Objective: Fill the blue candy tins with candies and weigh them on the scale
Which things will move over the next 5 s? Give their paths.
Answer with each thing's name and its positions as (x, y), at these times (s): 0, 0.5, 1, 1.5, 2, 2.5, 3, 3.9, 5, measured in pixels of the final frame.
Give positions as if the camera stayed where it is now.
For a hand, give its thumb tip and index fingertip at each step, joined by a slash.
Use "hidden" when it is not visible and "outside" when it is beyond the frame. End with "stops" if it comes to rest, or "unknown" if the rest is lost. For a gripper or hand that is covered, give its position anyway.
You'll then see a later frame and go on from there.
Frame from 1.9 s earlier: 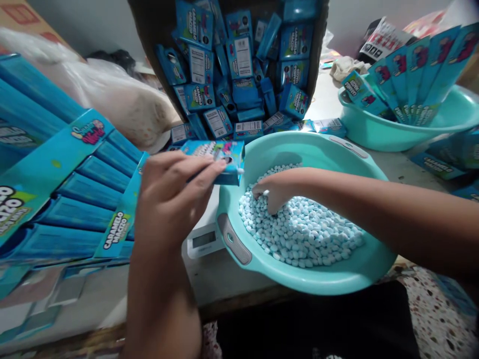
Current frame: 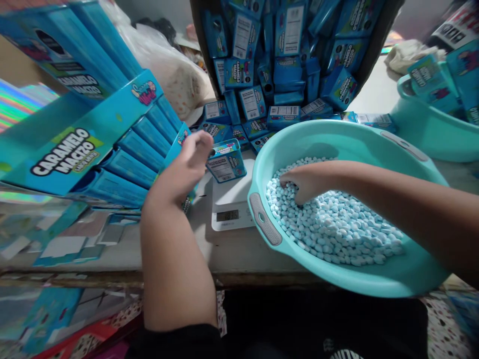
blue candy tin: (226, 161) (251, 140) (254, 143) (233, 138) (233, 157) (233, 157) (233, 157) (249, 135) (230, 161)

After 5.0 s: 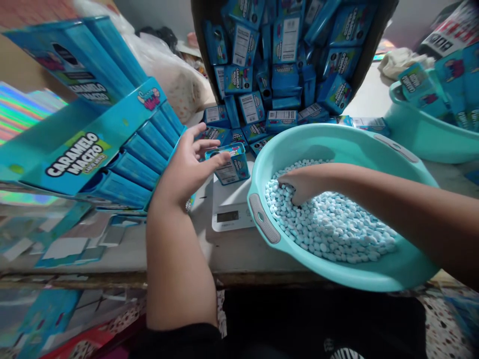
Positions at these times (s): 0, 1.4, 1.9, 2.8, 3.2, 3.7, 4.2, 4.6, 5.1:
blue candy tin: (230, 164) (240, 133) (255, 142) (256, 148) (235, 158) (231, 165) (231, 165) (231, 165) (236, 159)
left hand: (230, 156)/(209, 126) (243, 153)/(253, 132) (252, 154)/(262, 133) (256, 159)/(267, 139) (238, 166)/(232, 152) (200, 123)/(207, 128) (185, 117)/(201, 132) (189, 117)/(205, 133) (242, 170)/(237, 155)

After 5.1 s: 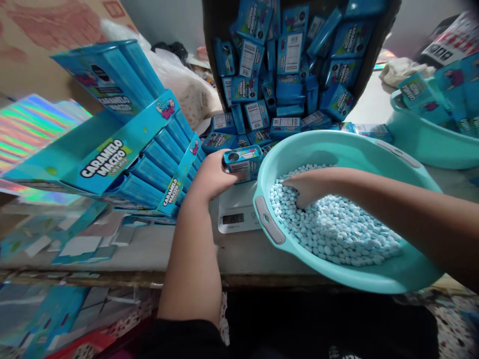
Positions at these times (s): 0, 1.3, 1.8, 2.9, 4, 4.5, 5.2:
blue candy tin: (242, 164) (240, 148) (238, 170) (244, 163) (52, 122) (67, 76) (61, 67)
left hand: (248, 174)/(244, 160) (241, 162)/(238, 142) (246, 166)/(222, 130) (256, 164)/(248, 151) (57, 63)/(36, 69) (75, 19)/(41, 58) (119, 91)/(37, 45)

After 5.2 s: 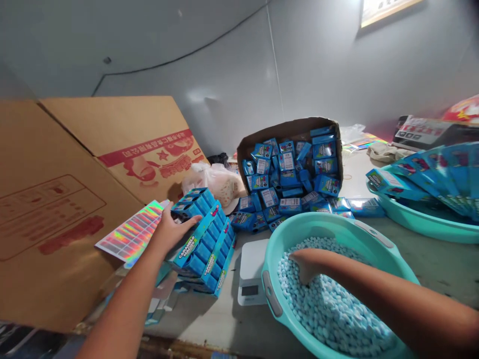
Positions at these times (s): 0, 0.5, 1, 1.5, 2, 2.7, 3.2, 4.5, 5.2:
blue candy tin: (243, 221) (245, 215) (243, 209) (297, 226) (294, 236) (291, 231) (293, 229) (304, 253) (302, 250)
handful of pale blue candies: hidden hidden hidden hidden hidden hidden (322, 262) (320, 232) (313, 233)
left hand: (198, 214)/(175, 200) (260, 223)/(257, 211) (248, 217)/(241, 205) (292, 232)/(291, 219) (289, 238)/(288, 223) (298, 240)/(292, 227) (299, 238)/(297, 225) (314, 268)/(320, 253) (313, 264)/(317, 252)
right hand: (309, 288)/(289, 265) (304, 269)/(295, 253) (303, 278)/(292, 257) (308, 267)/(298, 253) (305, 258)/(306, 265) (297, 266)/(296, 291) (316, 243)/(311, 246) (323, 211)/(319, 217) (320, 209)/(310, 220)

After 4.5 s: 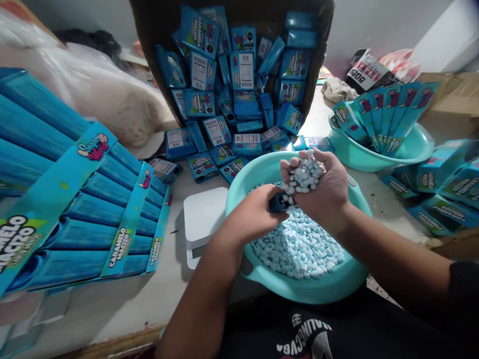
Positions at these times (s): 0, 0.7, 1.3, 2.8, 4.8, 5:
blue candy tin: (280, 201) (278, 199) (278, 198) (271, 188) (263, 173) (258, 171)
handful of pale blue candies: hidden hidden hidden hidden (267, 223) (276, 204)
left hand: (288, 215)/(293, 198) (286, 211)/(290, 197) (286, 211)/(287, 188) (274, 197)/(272, 176) (266, 181)/(265, 161) (265, 178)/(260, 158)
right hand: (312, 146)/(306, 154) (315, 141)/(301, 158) (326, 144)/(290, 172) (310, 249)/(315, 259) (254, 196)/(246, 210) (271, 184)/(265, 191)

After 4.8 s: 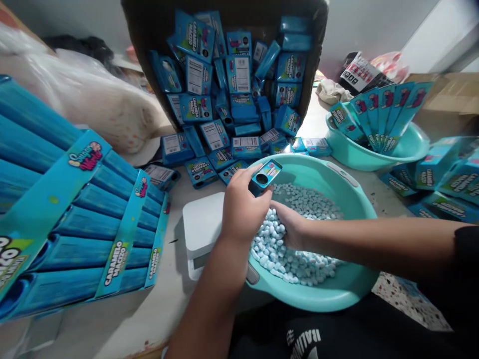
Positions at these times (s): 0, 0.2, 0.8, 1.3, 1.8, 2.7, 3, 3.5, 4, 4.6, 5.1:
blue candy tin: (265, 177) (260, 175) (290, 205) (286, 204) (283, 205) (269, 190) (269, 194) (271, 192) (272, 191) (274, 188) (269, 187)
handful of pale blue candies: (271, 228) (279, 208) (319, 169) (307, 176) (304, 179) (276, 184) hidden hidden hidden hidden hidden
left hand: (269, 186)/(267, 165) (268, 183)/(261, 162) (290, 215)/(298, 197) (291, 216)/(299, 200) (292, 217)/(297, 204) (273, 196)/(274, 175) (278, 198)/(282, 179) (279, 199)/(279, 176) (278, 198)/(276, 176) (281, 196)/(277, 176) (275, 196)/(271, 175)
right hand: (257, 201)/(249, 216) (273, 188)/(267, 195) (324, 144)/(319, 153) (316, 148)/(307, 161) (320, 136)/(304, 161) (283, 179)/(283, 185) (273, 187)/(274, 191) (285, 179)/(278, 184) (288, 178)/(282, 185) (289, 170)/(285, 166) (282, 176)/(280, 192)

